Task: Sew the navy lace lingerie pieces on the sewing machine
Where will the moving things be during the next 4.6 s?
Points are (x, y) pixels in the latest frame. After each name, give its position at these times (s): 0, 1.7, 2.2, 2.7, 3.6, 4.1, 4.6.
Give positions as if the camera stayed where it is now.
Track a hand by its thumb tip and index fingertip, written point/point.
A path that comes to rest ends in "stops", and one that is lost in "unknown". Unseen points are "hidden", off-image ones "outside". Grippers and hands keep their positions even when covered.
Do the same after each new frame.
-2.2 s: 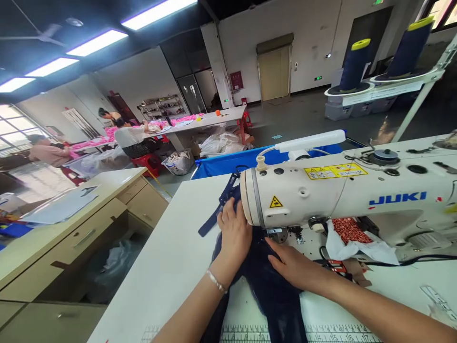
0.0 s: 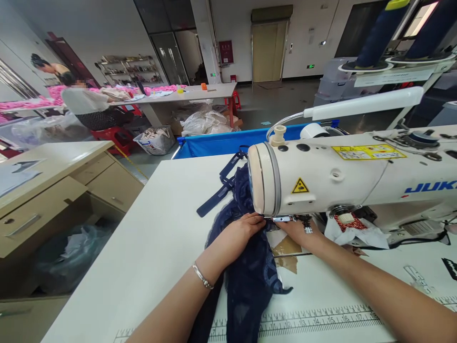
left hand: (253, 229)/(275, 224) (252, 228)/(272, 224) (255, 229)/(272, 223) (251, 229)/(271, 224) (255, 229)/(273, 222) (257, 228)/(273, 224) (256, 222)/(259, 221)

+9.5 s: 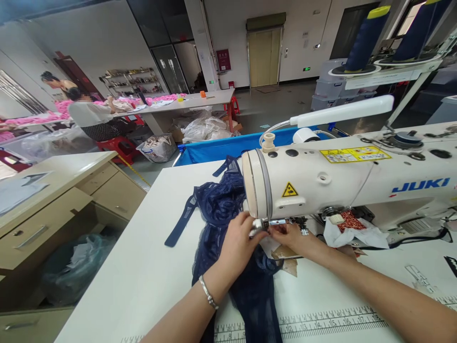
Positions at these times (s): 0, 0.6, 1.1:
left hand: (260, 229)/(260, 222) (266, 230)/(271, 232) (251, 220)/(253, 221)
right hand: (269, 230)/(273, 233) (272, 222)/(271, 222) (271, 224)/(270, 223)

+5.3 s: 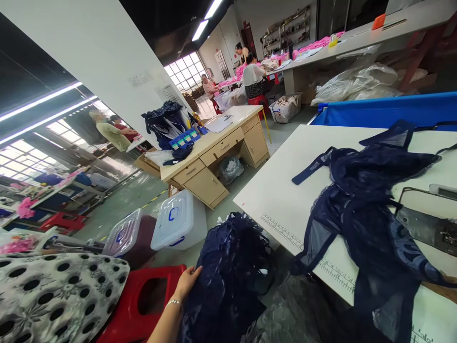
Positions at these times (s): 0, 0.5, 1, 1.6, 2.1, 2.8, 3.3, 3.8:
navy lace lingerie piece: (221, 276) (208, 271) (247, 209) (384, 232) (375, 238) (363, 233) (359, 235) (370, 238)
left hand: (210, 264)/(199, 274) (197, 235)/(195, 245) (253, 192)/(259, 188) (385, 175)/(377, 163) (427, 217)/(435, 212) (416, 220)/outside (415, 221)/outside (417, 222)/outside

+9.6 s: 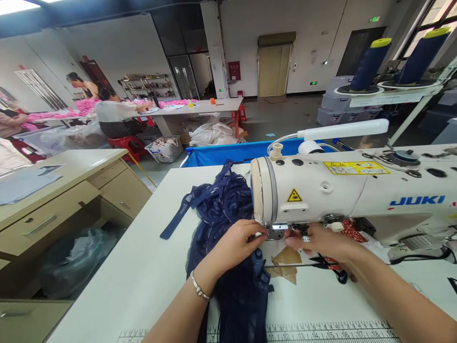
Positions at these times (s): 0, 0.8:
right hand: (289, 235)/(289, 234) (271, 233)/(270, 240)

